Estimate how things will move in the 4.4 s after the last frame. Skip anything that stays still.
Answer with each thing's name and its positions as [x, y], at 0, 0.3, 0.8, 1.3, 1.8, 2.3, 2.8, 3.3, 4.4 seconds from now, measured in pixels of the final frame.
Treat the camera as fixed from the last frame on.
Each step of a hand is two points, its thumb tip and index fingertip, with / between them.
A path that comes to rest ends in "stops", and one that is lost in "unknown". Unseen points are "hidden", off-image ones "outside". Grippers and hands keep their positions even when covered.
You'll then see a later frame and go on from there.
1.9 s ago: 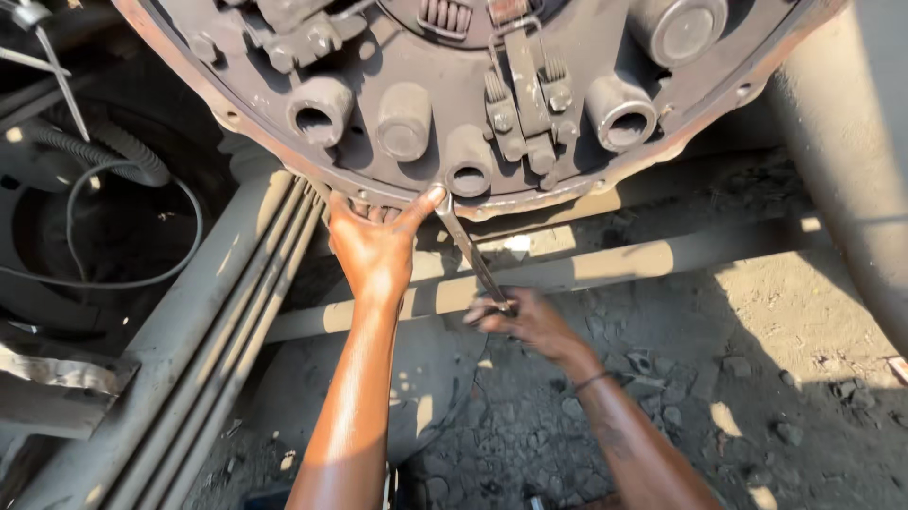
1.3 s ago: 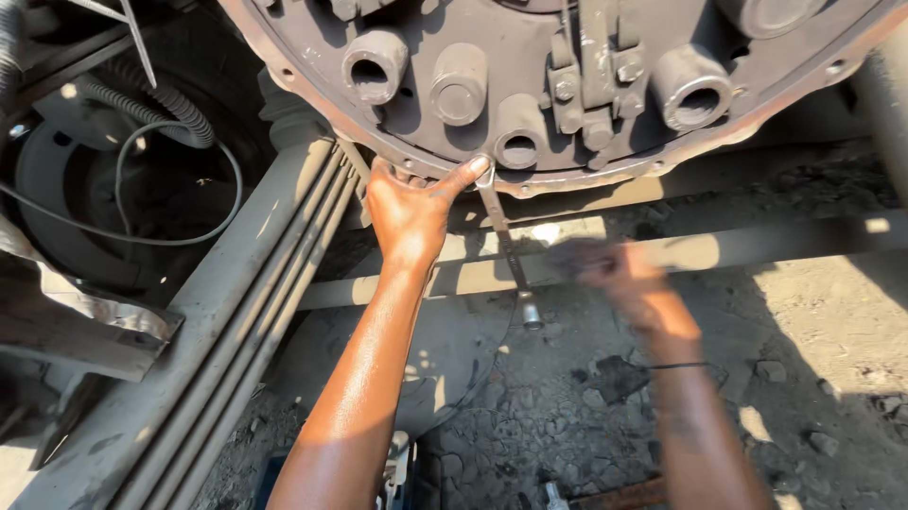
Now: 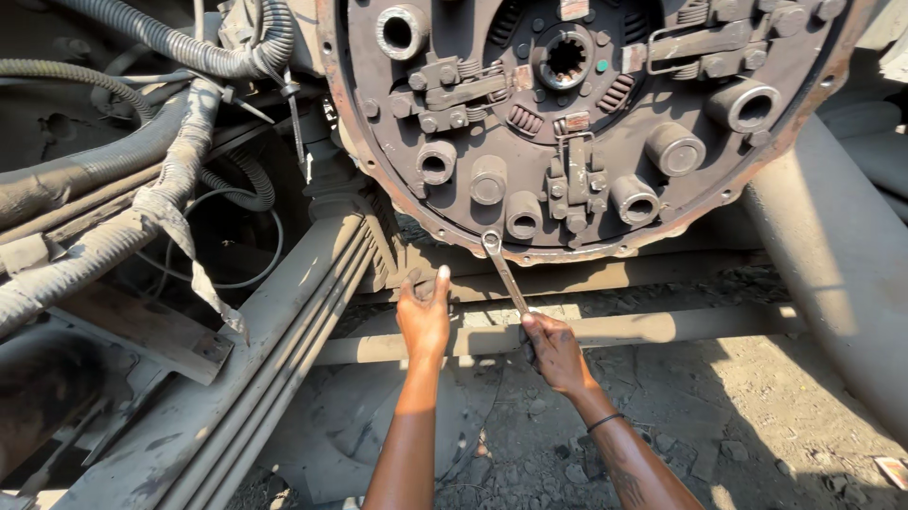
steel ring wrench: [511, 289] [498, 297] [527, 305] [424, 288] [429, 302] [497, 278] [503, 273] [506, 262] [555, 327]
round clutch pressure plate assembly: [565, 85] [573, 90] [544, 178] [520, 164] [574, 119] [574, 119] [575, 123] [514, 184] [560, 124]
left hand: [448, 265]/[420, 262] [424, 314]/[383, 293] [445, 362]/[423, 330] [434, 343]/[420, 318] [437, 355]/[424, 314] [449, 352]/[421, 318] [446, 356]/[419, 325] [438, 373]/[425, 338] [460, 222]/[434, 221]
right hand: [521, 311]/[525, 335] [495, 318]/[487, 346] [513, 343]/[509, 367] [404, 313]/[391, 336] [436, 322]/[434, 353] [514, 297]/[534, 333] [520, 308]/[543, 336] [520, 303]/[525, 336] [548, 370]/[534, 389]

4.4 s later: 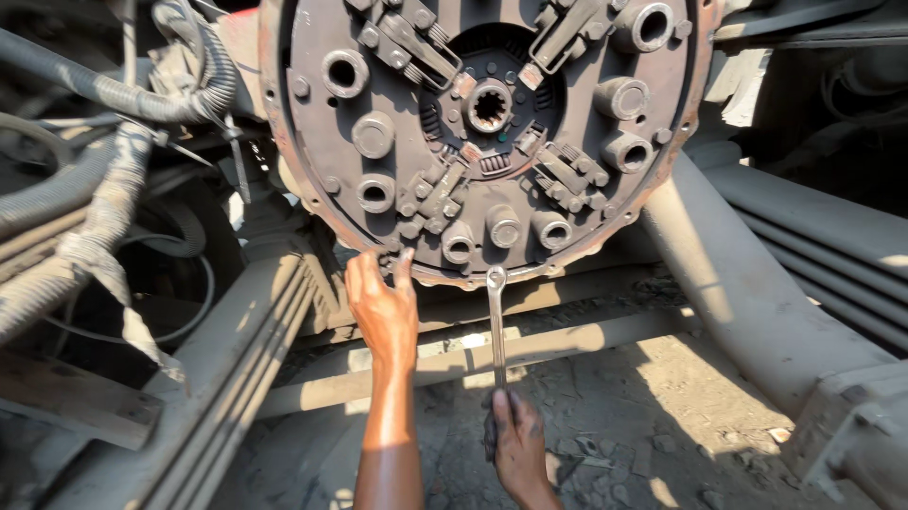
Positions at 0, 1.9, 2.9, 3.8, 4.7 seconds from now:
steel ring wrench: [498, 347] [431, 416] [440, 310] [392, 327] [384, 335]
left hand: [403, 254]/[377, 255] [386, 298]/[384, 274] [404, 258]/[311, 209] [404, 261]/[361, 224] [395, 261]/[355, 228]
right hand: [495, 388]/[484, 409] [427, 413]/[406, 427] [467, 339]/[470, 362] [395, 344]/[381, 360] [388, 356]/[372, 375]

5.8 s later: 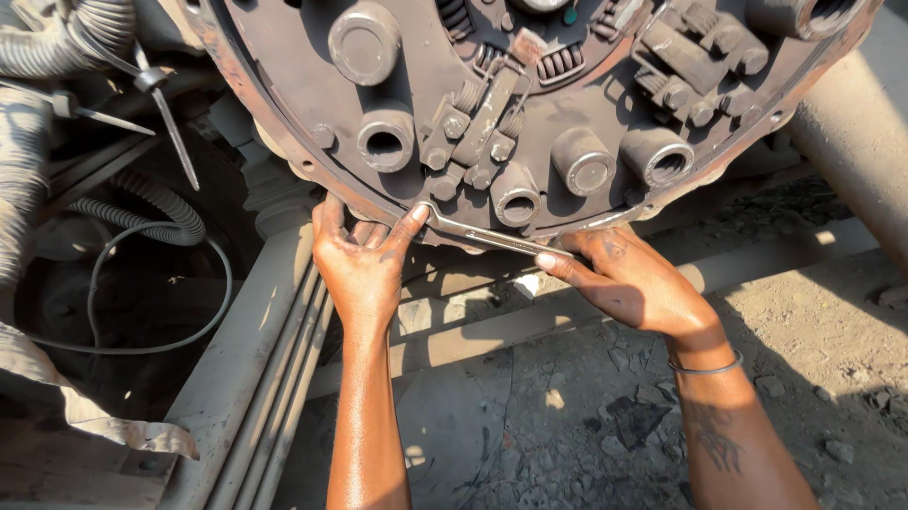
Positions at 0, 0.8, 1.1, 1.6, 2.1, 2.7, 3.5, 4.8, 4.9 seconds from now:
steel ring wrench: [504, 242] [503, 232] [490, 262] [455, 281] [495, 264] [437, 281] [426, 274] [444, 256] [445, 258]
round clutch pressure plate assembly: [532, 78] [532, 78] [532, 78] [532, 78] [532, 78] [532, 95] [531, 121] [579, 51] [589, 70]
left hand: [424, 214]/[365, 177] [419, 216]/[366, 181] [419, 215]/[365, 183] [423, 217]/[371, 178] [422, 213]/[371, 178] [415, 207]/[384, 188] [394, 186]/[374, 175] [389, 166]/[368, 170] [388, 165]/[373, 167]
right hand: [543, 268]/[562, 279] [544, 248]/[565, 251] [510, 276]/[526, 293] [470, 301]/[470, 328] [509, 301]/[524, 299] [427, 337]/[443, 349] [550, 361]/[505, 317] [474, 299]/[472, 332] [484, 306]/[481, 332]

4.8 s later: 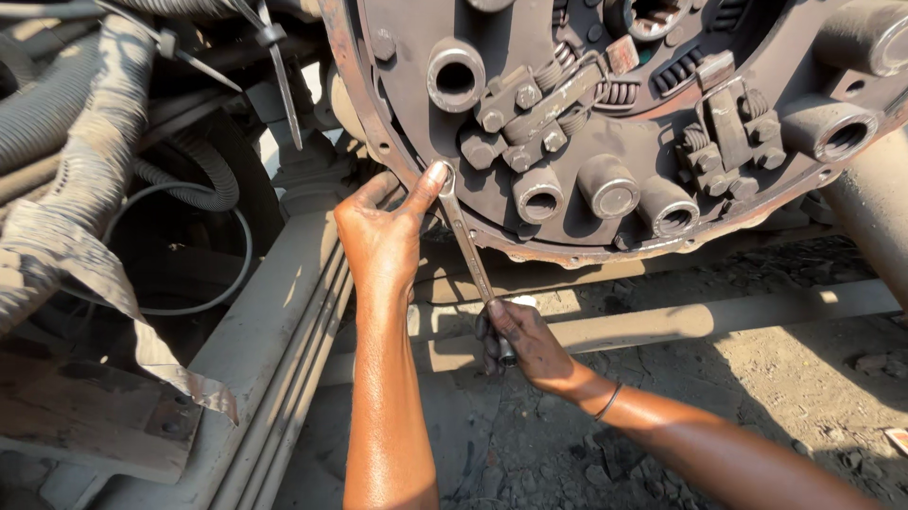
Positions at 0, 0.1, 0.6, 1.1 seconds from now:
round clutch pressure plate assembly: [624, 92] [631, 111] [596, 167] [596, 167]
left hand: [444, 168]/[416, 169] [446, 167]/[424, 166] [447, 168]/[399, 143] [448, 169]/[414, 146]
right hand: [493, 309]/[483, 342] [504, 316]/[492, 342] [561, 306]/[530, 308] [581, 362]/[561, 339]

